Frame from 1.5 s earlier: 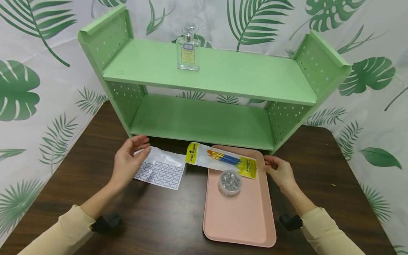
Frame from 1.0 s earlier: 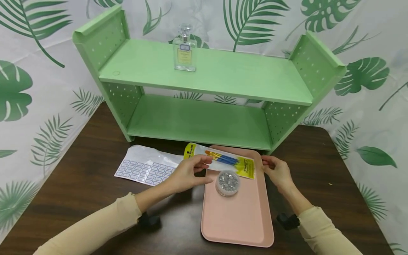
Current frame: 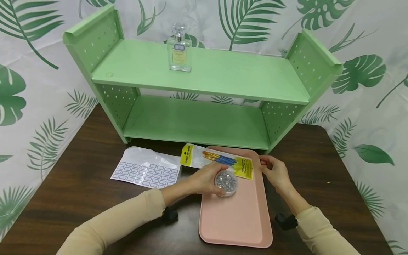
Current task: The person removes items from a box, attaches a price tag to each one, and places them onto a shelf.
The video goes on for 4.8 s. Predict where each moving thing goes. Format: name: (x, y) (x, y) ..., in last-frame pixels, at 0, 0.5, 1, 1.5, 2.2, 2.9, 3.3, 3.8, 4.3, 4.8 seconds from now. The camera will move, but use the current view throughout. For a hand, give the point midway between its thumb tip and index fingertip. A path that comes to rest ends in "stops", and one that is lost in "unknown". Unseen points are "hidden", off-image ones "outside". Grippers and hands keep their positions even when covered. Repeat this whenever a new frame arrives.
clear round jar of metal tacks: (226, 183) (227, 184) (227, 182) (192, 175) (156, 194) (151, 197) stops
left hand: (228, 180) (229, 182) (229, 181) (195, 175) (158, 192) (153, 196) (152, 197) (140, 165) (129, 153) (130, 156)

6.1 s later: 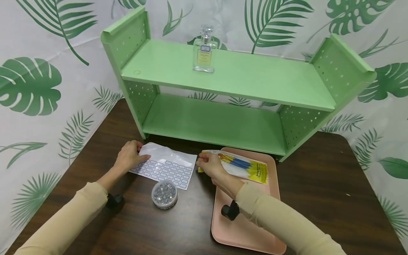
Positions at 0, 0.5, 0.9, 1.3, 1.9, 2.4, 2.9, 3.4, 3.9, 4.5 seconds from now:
white sheet of price labels: (164, 165) (163, 165) (165, 162) (167, 157) (173, 154) (178, 160) (179, 158) (183, 160) (184, 163) (184, 165)
left hand: (146, 152) (147, 151) (143, 145) (142, 140) (150, 136) (158, 135) (161, 136) (165, 138) stops
right hand: (200, 159) (194, 163) (195, 159) (199, 154) (189, 147) (184, 154) (185, 152) (187, 151) (188, 155) (191, 158)

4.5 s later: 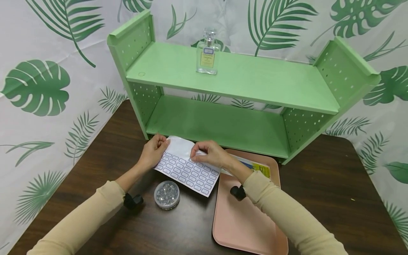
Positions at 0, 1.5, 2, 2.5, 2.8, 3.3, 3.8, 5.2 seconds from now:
white sheet of price labels: (187, 166) (161, 156) (164, 157) stops
small blue-bordered price sticker: (193, 157) (206, 158) (207, 164) (206, 168) (205, 171) (204, 176) (201, 173) (166, 206)
left hand: (170, 141) (139, 143) (140, 144) (170, 150) (199, 165) (202, 173) (200, 173) (162, 208)
right hand: (194, 159) (209, 155) (208, 162) (207, 165) (207, 168) (205, 172) (207, 174) (172, 207)

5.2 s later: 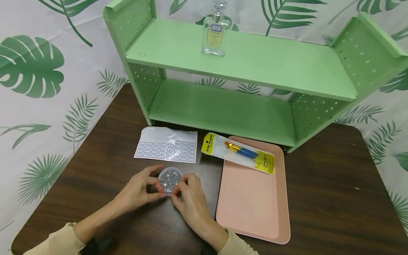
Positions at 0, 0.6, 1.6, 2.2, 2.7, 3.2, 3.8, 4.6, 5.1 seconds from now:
clear round jar of metal tacks: (170, 181) (170, 181) (171, 179) (172, 180) (173, 181) (173, 182) (174, 184) (189, 170) (257, 74)
small blue-bordered price sticker: (168, 194) (168, 194) (170, 193) hidden hidden hidden hidden (187, 178) (259, 81)
left hand: (165, 196) (165, 197) (166, 195) (165, 193) (162, 186) (139, 110) (144, 92) stops
right hand: (175, 195) (176, 195) (178, 187) (178, 179) (179, 182) (179, 181) (179, 182) (197, 168) (268, 76)

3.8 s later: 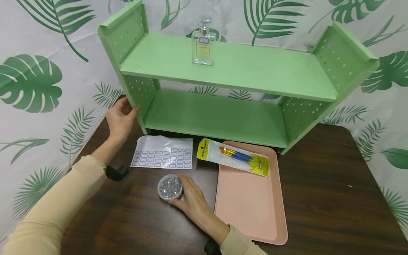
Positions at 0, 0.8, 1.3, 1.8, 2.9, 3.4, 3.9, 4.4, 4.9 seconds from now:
clear round jar of metal tacks: (170, 189) (184, 173) (240, 79) (238, 58) (232, 57) stops
small blue-bordered price sticker: hidden (182, 181) (242, 85) (236, 60) (232, 59) stops
right hand: (175, 187) (192, 172) (251, 81) (247, 52) (241, 49) (241, 48) (242, 47) (251, 43) (277, 61)

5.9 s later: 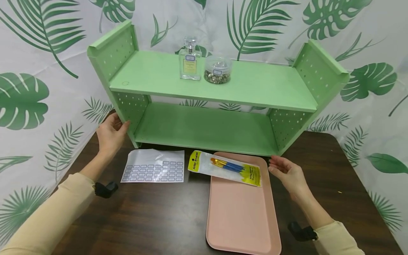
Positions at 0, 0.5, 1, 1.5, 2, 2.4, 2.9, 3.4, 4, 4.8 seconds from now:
yellow packet of paintbrushes: (224, 168) (224, 168) (224, 168) (224, 168) (224, 168) (224, 168) (224, 168) (226, 169) (207, 172) (171, 184)
left hand: (129, 118) (128, 118) (128, 118) (128, 117) (126, 118) (152, 146) (196, 169) (202, 170) (181, 172) (139, 194)

